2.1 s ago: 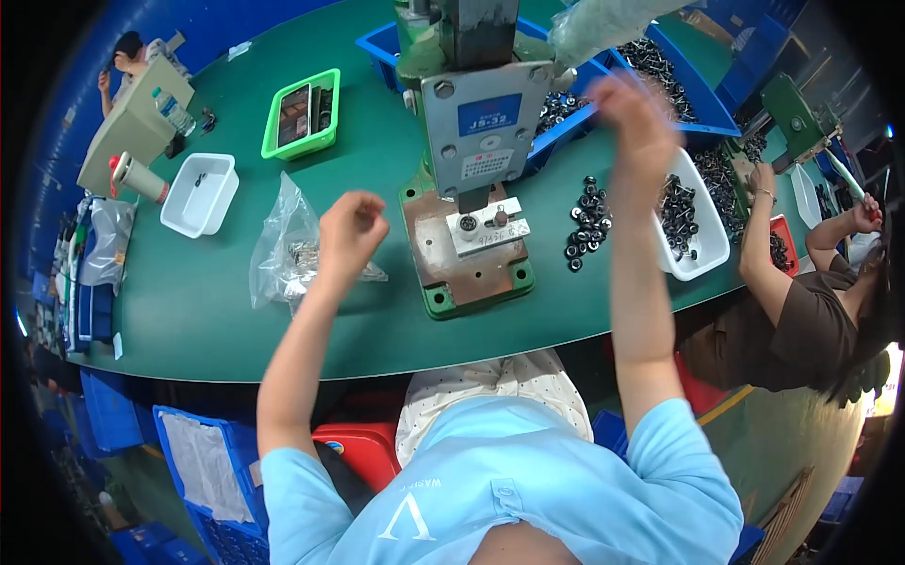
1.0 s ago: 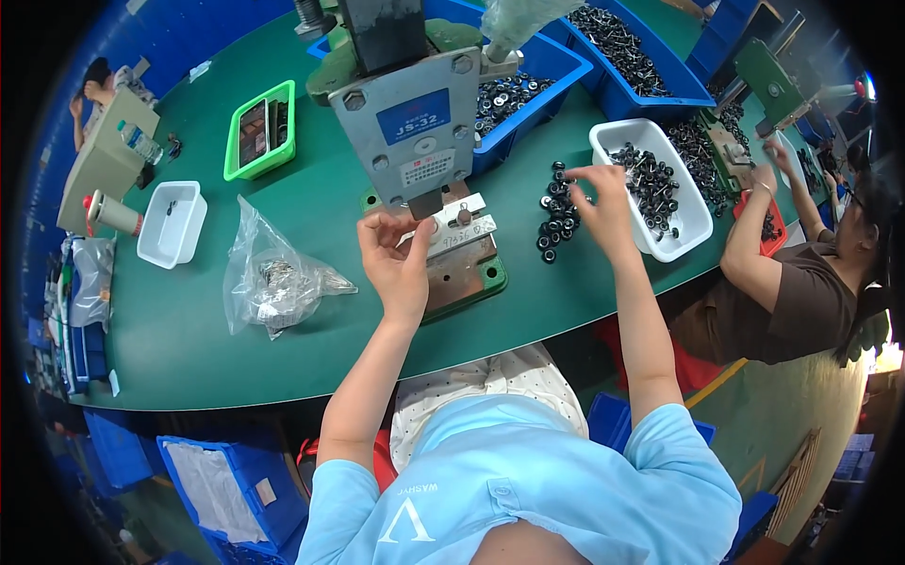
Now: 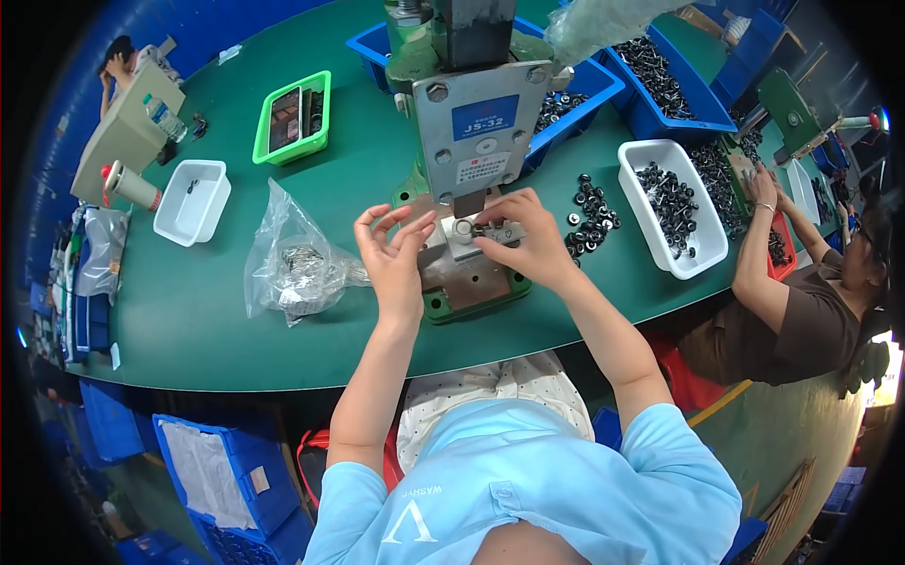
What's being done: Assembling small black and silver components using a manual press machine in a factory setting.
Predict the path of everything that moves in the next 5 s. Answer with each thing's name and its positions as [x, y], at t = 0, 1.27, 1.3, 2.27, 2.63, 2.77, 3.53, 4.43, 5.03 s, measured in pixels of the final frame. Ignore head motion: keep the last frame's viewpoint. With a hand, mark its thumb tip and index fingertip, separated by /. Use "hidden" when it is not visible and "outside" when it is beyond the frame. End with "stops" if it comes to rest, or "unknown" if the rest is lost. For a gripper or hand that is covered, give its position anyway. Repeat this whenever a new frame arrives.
plastic-wrapped press lever with red knob: [608, 18] [608, 18] [608, 18] [608, 18] outside outside [635, 194] [587, 21] outside
small black round component: [478, 230] [487, 228] [480, 229] [457, 230] [450, 230] [453, 223] [464, 226] stops
left hand: [422, 226]/[390, 205] [406, 235]/[405, 218] [411, 236]/[411, 222] [479, 225]/[470, 219] [466, 238]/[447, 218] [459, 233]/[445, 218] [404, 189]/[412, 172] [450, 170]/[466, 148] [394, 222]/[388, 196]
right hand: [486, 245]/[485, 224] [493, 236]/[496, 221] [485, 237]/[490, 221] [701, 93]/[683, 61] unknown

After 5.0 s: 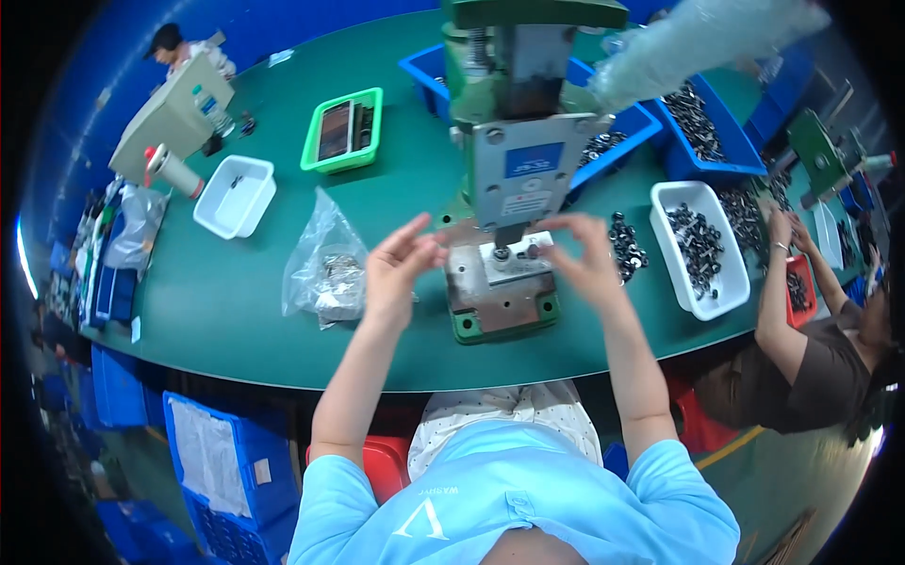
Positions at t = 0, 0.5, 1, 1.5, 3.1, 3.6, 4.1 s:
plastic-wrapped press lever with red knob: [700, 45] [700, 45] [700, 45] [700, 45] [685, 215] [670, 231] [634, 67]
small black round component: [501, 253] [653, 234] hidden hidden hidden hidden hidden
small black round component: hidden hidden hidden [664, 253] [496, 253] stops
left hand: [432, 244]/[428, 218] [493, 256]/[492, 248] [499, 252]/[498, 249] [495, 243]/[473, 237] [468, 257]/[469, 242] [483, 219]/[489, 230] [477, 211]/[485, 215]
right hand: [549, 241]/[552, 228] [650, 232]/[653, 230] [707, 234]/[716, 226] [656, 260]/[662, 242] [836, 416]/[790, 411] [790, 431]/[723, 432] unknown

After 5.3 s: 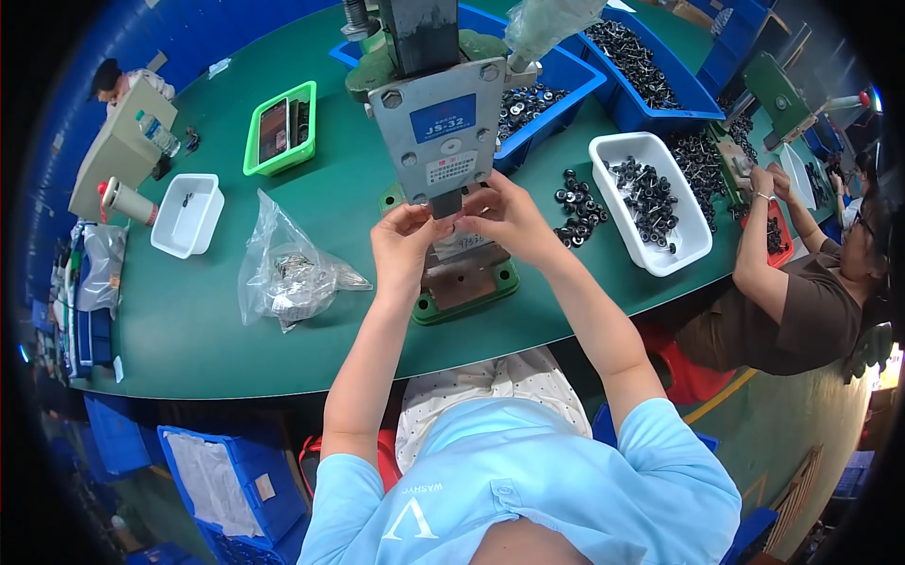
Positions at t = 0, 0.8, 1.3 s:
right hand: [462, 224]/[458, 185] [457, 209]/[459, 181] [567, 198]/[566, 188]

